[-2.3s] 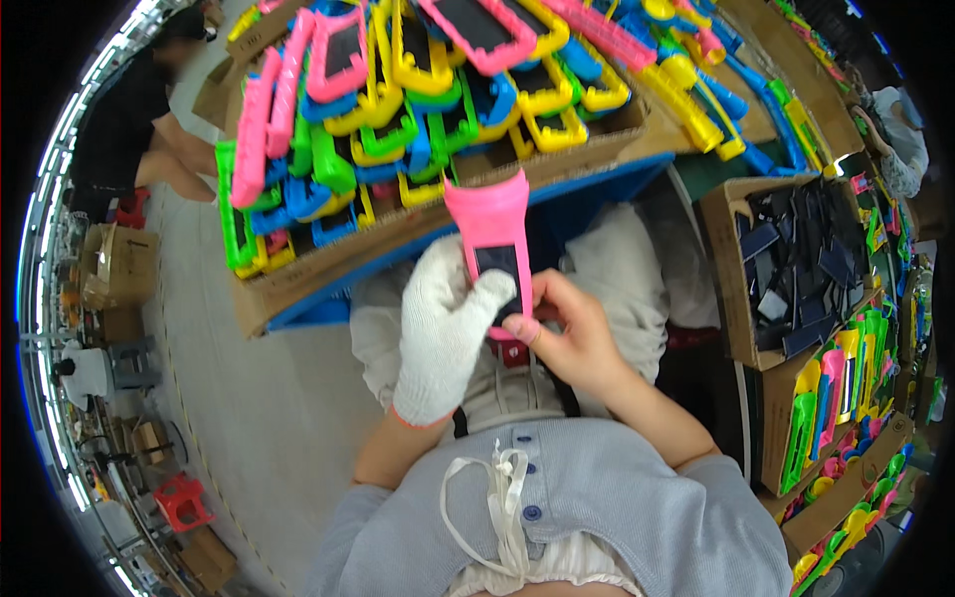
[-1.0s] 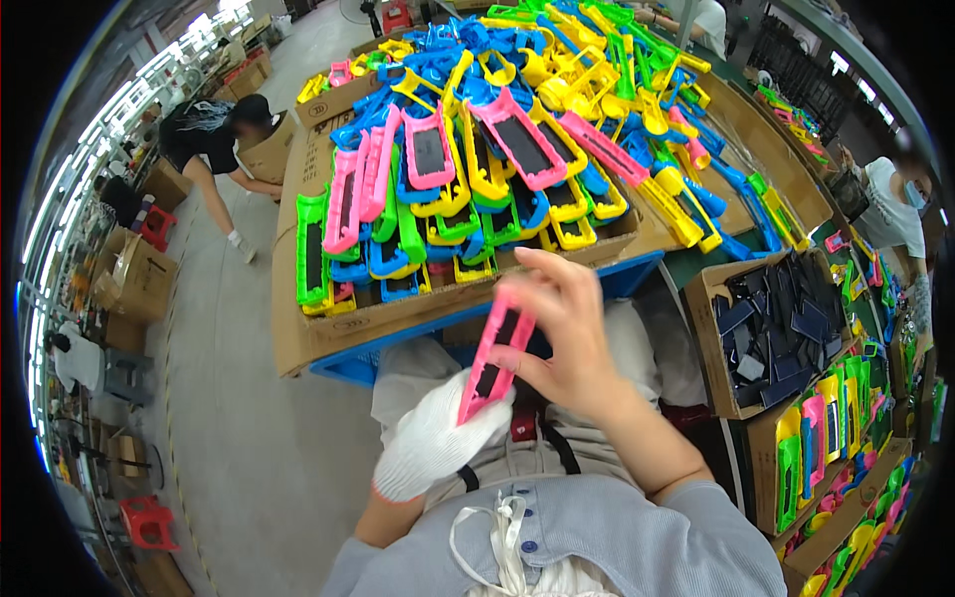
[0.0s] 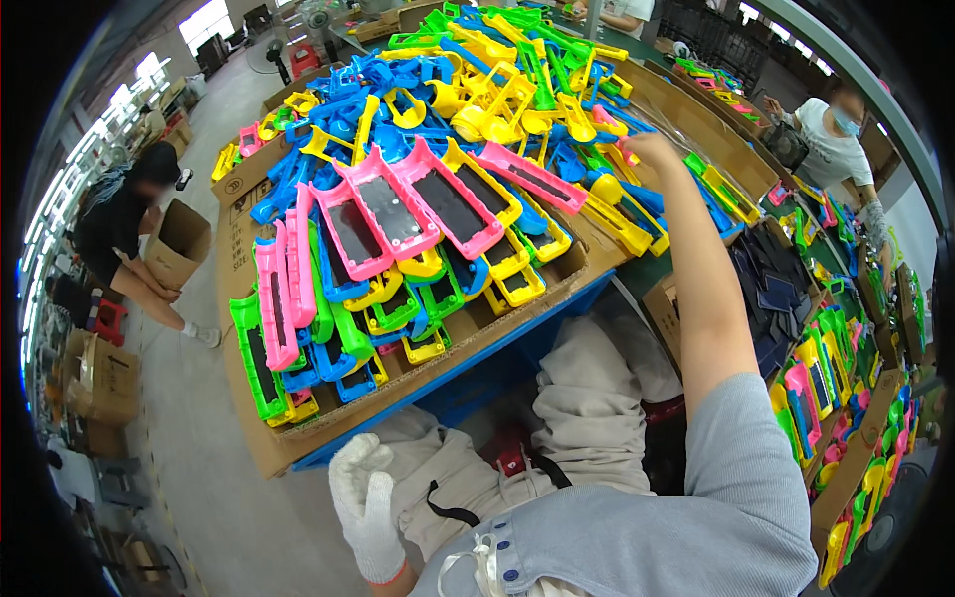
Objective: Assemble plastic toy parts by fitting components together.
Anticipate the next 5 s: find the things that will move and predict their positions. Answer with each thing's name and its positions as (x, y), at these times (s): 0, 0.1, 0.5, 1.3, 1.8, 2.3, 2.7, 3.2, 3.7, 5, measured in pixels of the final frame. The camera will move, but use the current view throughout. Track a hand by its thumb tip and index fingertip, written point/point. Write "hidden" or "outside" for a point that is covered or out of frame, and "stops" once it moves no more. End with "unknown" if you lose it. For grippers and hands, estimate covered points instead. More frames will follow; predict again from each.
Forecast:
pink flashlight shell: (613, 131) (610, 133) (663, 121) (586, 377) (587, 379) (582, 397) (549, 386) (532, 352) (520, 371) (529, 382)
dark rectangular solar panel: hidden hidden hidden hidden hidden hidden (704, 297) (583, 386) (566, 392) (522, 409)
left hand: (385, 480)/(365, 446) (386, 478)/(368, 447) (396, 460)/(382, 431) (610, 411)/(621, 370) (611, 376)/(610, 367) (577, 389)/(600, 389) (540, 381)/(565, 374) (546, 368)/(546, 345) (521, 373)/(542, 367) (533, 401)/(522, 386)
right hand: (622, 144)/(627, 146) (613, 154)/(616, 156) (679, 99)/(682, 90) (542, 297)/(527, 266) (548, 318)/(538, 280) (663, 290)/(656, 273) (686, 311)/(706, 309) (602, 405)/(596, 394) (579, 399)/(576, 389) (530, 405)/(524, 347)

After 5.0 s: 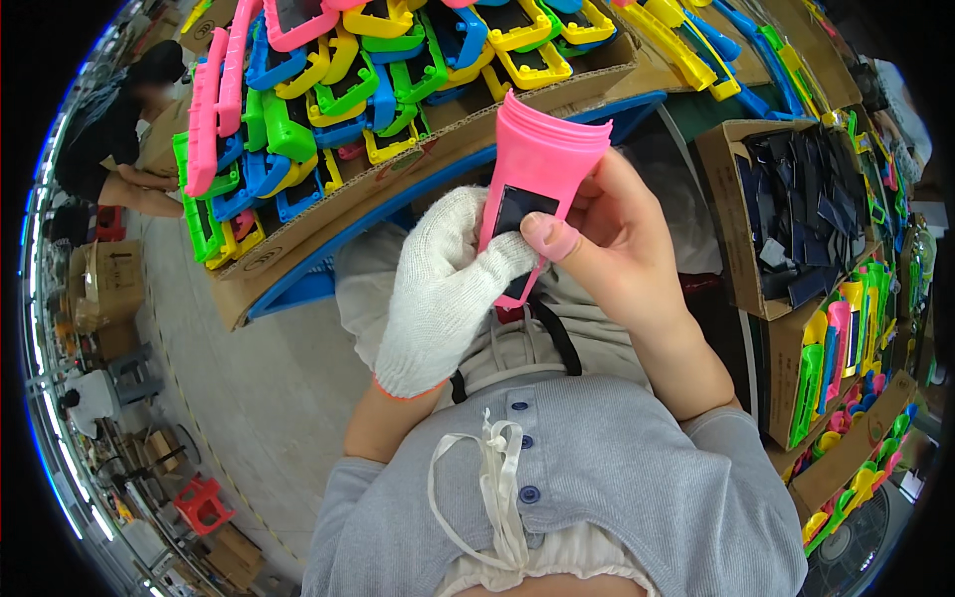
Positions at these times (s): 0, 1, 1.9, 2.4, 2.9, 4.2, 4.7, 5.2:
pink flashlight shell: (534, 201) (466, 207) (471, 182) outside outside outside outside outside
dark rectangular solar panel: (521, 239) hidden (474, 181) outside outside hidden hidden hidden
cardboard box of stacked colorful shells: (388, 101) (388, 101) (388, 101) (388, 101) (388, 101) (406, 105) (398, 116) (526, 147)
left hand: (535, 228)/(524, 206) (491, 239)/(486, 204) (527, 239)/(521, 211) (248, 327)/(198, 285) (186, 317)/(182, 293) (209, 116)/(247, 96) (259, 74)/(321, 70) (333, 17)/(427, 18)
right hand: (528, 231)/(530, 147) (497, 258)/(491, 218) (453, 187)/(445, 156) outside outside (510, 173)/(541, 162) (510, 140)/(563, 126) (739, 186)/(731, 156)

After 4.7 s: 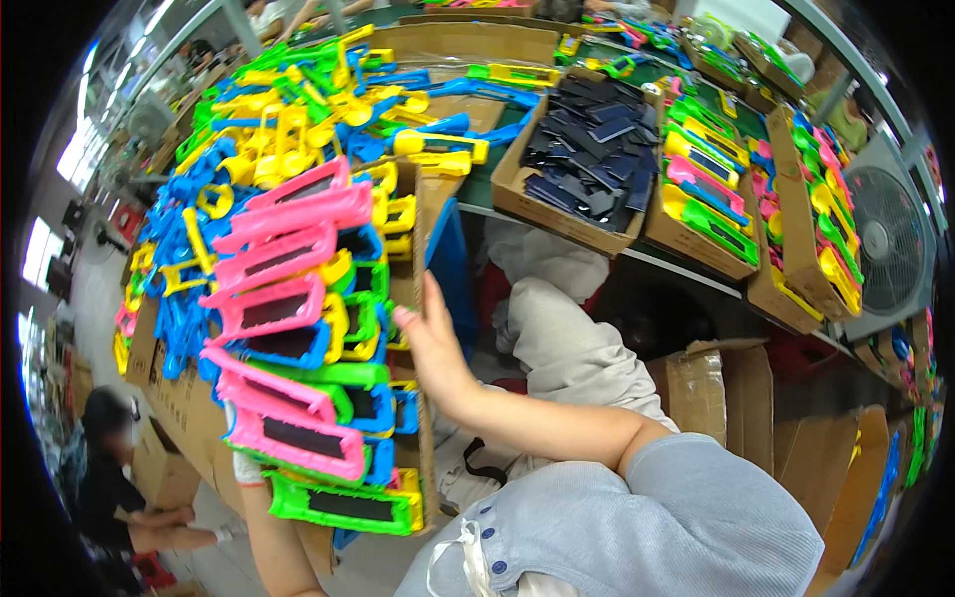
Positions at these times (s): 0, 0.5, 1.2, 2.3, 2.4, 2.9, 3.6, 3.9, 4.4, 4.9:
pink flashlight shell with solar panel: (276, 257) (352, 151) (717, 84) (746, 106) (746, 106) hidden hidden hidden hidden hidden
pink flashlight shell: (298, 201) (364, 96) (725, 64) (752, 87) (752, 87) hidden hidden hidden hidden hidden
cardboard box of stacked colorful shells: (331, 351) (413, 308) (692, 167) (726, 173) stops
pink flashlight shell with solar panel: (298, 182) (351, 77) (728, 55) (756, 78) (756, 78) hidden hidden hidden hidden hidden
left hand: (220, 379)/(259, 354) (250, 314)/(303, 281) (648, 81)/(667, 101) (586, 178)/(607, 174) (552, 312)/(570, 309) (439, 399)/(429, 393) (376, 397)/(362, 385) (463, 441)/(454, 429) (466, 484)/(459, 480) (332, 322)/(304, 291)
right hand: (402, 312)/(423, 276) (520, 213)/(515, 193) (762, 143)/(745, 139) (809, 235)/(813, 219) (758, 287)/(757, 281) (501, 289)/(498, 275) (484, 270)/(493, 266) (518, 355)/(527, 343) (586, 370)/(584, 357) (423, 309)/(394, 286)

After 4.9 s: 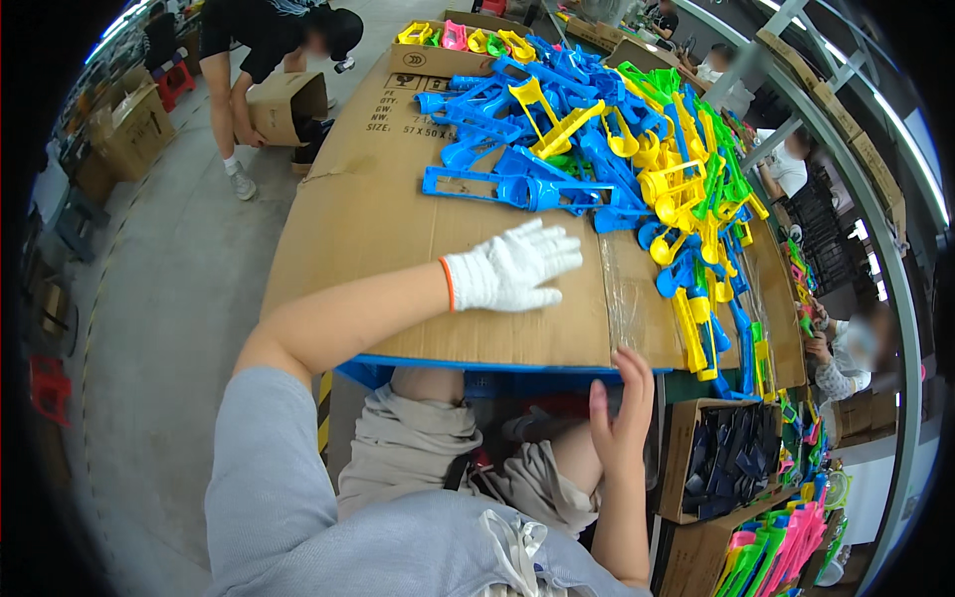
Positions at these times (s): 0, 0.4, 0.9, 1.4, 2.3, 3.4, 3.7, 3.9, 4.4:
pink flashlight shell: hidden hidden hidden hidden hidden (723, 371) (742, 376) (718, 355) (592, 268)
dark rectangular solar panel: hidden hidden hidden hidden hidden hidden (735, 376) (711, 356) (571, 271)
left hand: (552, 292)/(577, 258) (541, 278)/(551, 255) (525, 309)/(540, 301) (548, 265)/(545, 255) (537, 303)/(526, 274) (542, 236)/(551, 211) (553, 241)/(560, 222) (573, 248)/(577, 227) (562, 278)/(569, 255)
right hand: (599, 385)/(617, 355) (488, 226)/(481, 216) (486, 241)/(479, 237) (507, 241)/(493, 230) (553, 193)/(551, 205) (704, 391)/(722, 375) (755, 388)/(762, 382) (770, 363)/(774, 351) (584, 269)/(590, 248)

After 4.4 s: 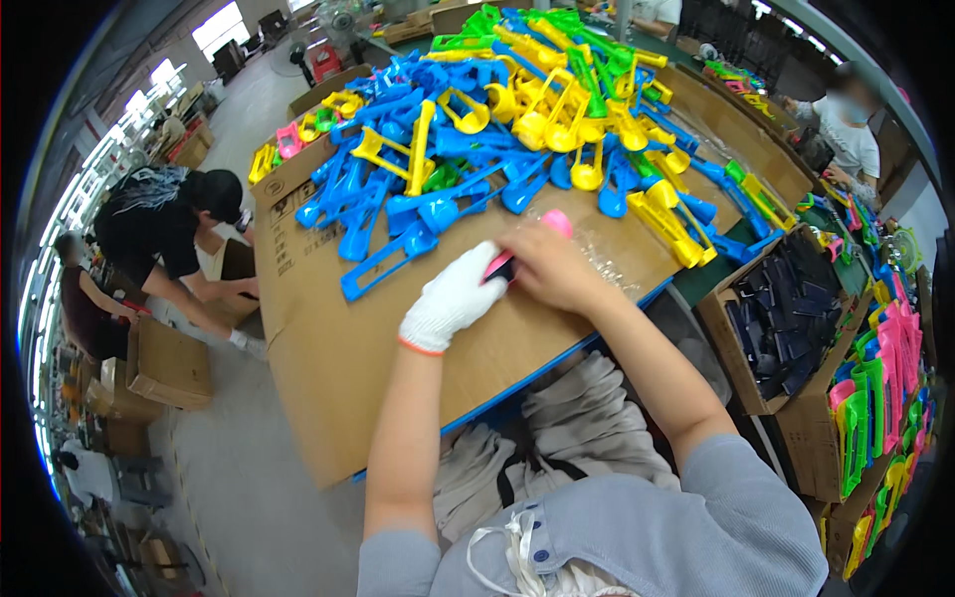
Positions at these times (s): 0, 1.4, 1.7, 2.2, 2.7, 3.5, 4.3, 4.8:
pink flashlight shell: (525, 248) (526, 253) (540, 251) (732, 514) hidden hidden hidden hidden
dark rectangular solar panel: (506, 269) hidden (501, 249) (525, 245) (525, 245) (464, 235) (457, 248) (459, 210)
blue flashlight shell: (389, 261) (389, 261) (389, 261) (389, 261) (389, 261) (389, 261) (389, 261) (394, 233)
left hand: (506, 278)/(500, 251) (498, 247)/(497, 231) (485, 241)/(494, 239) (453, 208)/(466, 203) (461, 219)/(469, 219) (410, 218)/(419, 211) (429, 225)/(399, 197) (390, 245)/(392, 245)
right hand: (518, 255)/(510, 233) (513, 255)/(523, 246) (548, 239)/(544, 229) (728, 504)/(730, 510) (721, 546)/(726, 549) (493, 241)/(492, 226) (468, 231)/(457, 222) (462, 218)/(467, 227)

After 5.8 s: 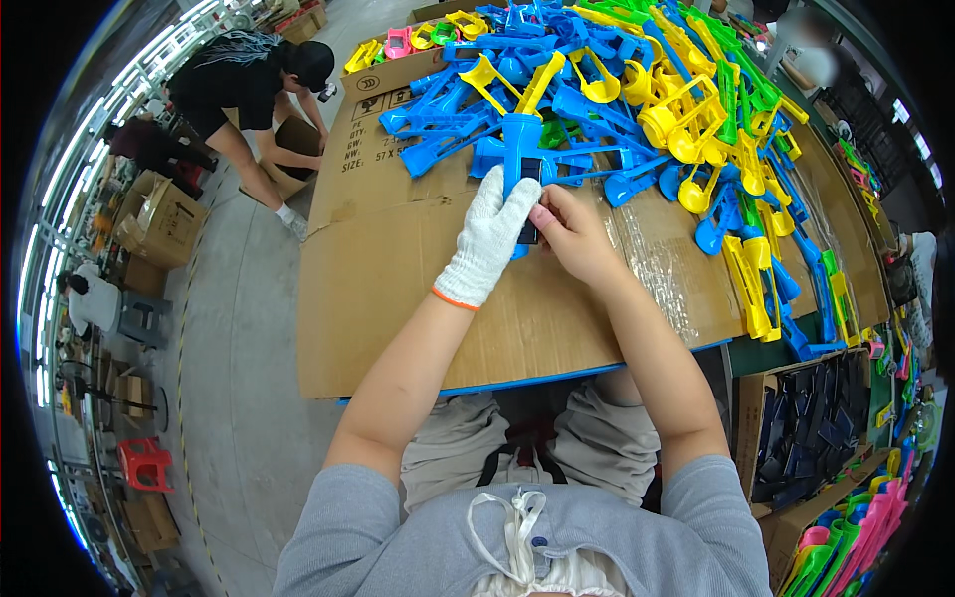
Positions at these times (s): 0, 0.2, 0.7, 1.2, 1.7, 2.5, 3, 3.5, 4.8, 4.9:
dark rectangular solar panel: (530, 201) (532, 199) (540, 211) hidden hidden (535, 232) (526, 211) (504, 187) hidden hidden
blue flashlight shell: (521, 182) (521, 180) (536, 198) (594, 169) (648, 158) (534, 218) (527, 195) (504, 170) hidden hidden
left hand: (529, 182)/(529, 178) (534, 192)/(521, 173) (542, 193)/(551, 189) (517, 173)/(539, 180) (505, 169)/(526, 176) (542, 205)/(552, 201) (532, 197)/(533, 185) (507, 175)/(504, 160) (556, 191)/(558, 218) (561, 202)/(556, 228)
right hand: (527, 207)/(537, 220) (530, 205)/(535, 215) (554, 185)/(549, 175) (617, 159)/(592, 149) (659, 145)/(626, 122) (539, 198)/(542, 200) (537, 191)/(535, 187) (511, 212)/(521, 194) unknown

